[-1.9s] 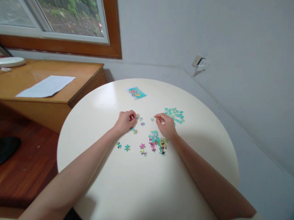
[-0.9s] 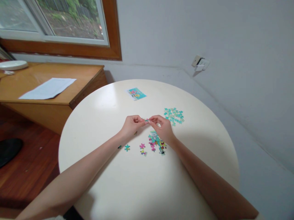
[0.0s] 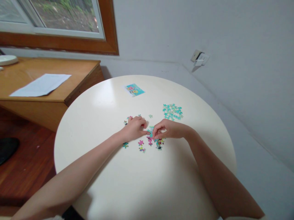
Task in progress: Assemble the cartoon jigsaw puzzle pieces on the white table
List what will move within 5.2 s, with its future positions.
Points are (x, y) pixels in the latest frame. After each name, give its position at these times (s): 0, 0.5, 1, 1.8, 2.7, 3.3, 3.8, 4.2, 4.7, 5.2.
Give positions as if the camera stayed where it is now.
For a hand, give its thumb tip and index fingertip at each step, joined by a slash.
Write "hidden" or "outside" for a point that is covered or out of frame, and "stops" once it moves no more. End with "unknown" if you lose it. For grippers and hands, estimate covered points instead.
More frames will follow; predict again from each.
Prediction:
left hand: (150, 134)/(144, 130) (149, 134)/(144, 130) (148, 133)/(144, 131) (148, 132)/(144, 130) (149, 133)/(144, 131) (149, 133)/(144, 131) (140, 117)/(138, 123) (128, 108)/(127, 114) (132, 118)/(129, 118) (131, 118)/(130, 119)
right hand: (155, 139)/(154, 140) (153, 141)/(152, 142) (152, 142)/(152, 143) (150, 143)/(152, 140) (153, 141)/(155, 138) (157, 113)/(163, 114) stops

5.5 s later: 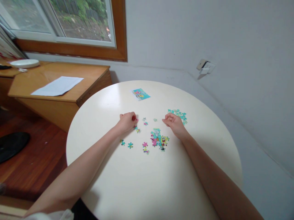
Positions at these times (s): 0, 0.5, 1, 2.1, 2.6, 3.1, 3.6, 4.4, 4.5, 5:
pink and teal puzzle piece: (136, 120) (136, 119) (136, 119) (144, 123) stops
left hand: (137, 120)/(135, 121) (136, 121)/(136, 120) (136, 121)/(137, 120) (144, 123)/(144, 126) stops

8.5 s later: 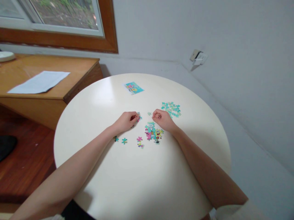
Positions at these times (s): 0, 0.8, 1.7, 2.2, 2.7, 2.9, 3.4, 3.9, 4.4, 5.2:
left hand: (139, 118)/(138, 121) (138, 117)/(138, 121) (139, 116)/(137, 122) (139, 117)/(138, 121) (140, 118)/(139, 120) (141, 120)/(141, 122) (143, 120)/(141, 122) (141, 122)/(141, 122) (142, 125)/(143, 119) (135, 123)/(139, 125)

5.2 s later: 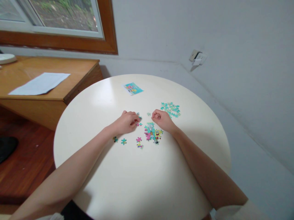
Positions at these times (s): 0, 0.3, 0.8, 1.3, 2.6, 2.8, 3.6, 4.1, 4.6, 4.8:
pink and teal puzzle piece: (140, 124) (140, 125) (141, 125) (141, 125) (141, 126) (142, 127) (142, 127) (141, 127) (144, 130) (144, 131)
left hand: (135, 124)/(139, 125) (137, 126)/(138, 128) (140, 128)/(140, 126) (141, 126)/(140, 127) (139, 128)/(142, 126) (140, 129)/(141, 126) stops

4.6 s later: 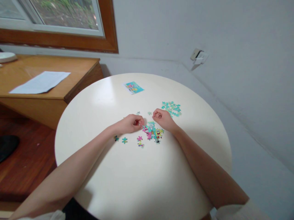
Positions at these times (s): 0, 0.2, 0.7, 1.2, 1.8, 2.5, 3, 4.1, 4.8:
left hand: (141, 128)/(142, 128) (142, 129)/(142, 129) (142, 132)/(142, 132) (142, 132)/(142, 132) (146, 134)/(143, 132) (144, 130)/(144, 132) (144, 137)/(142, 135) (139, 140)/(140, 137) (139, 137)/(141, 137)

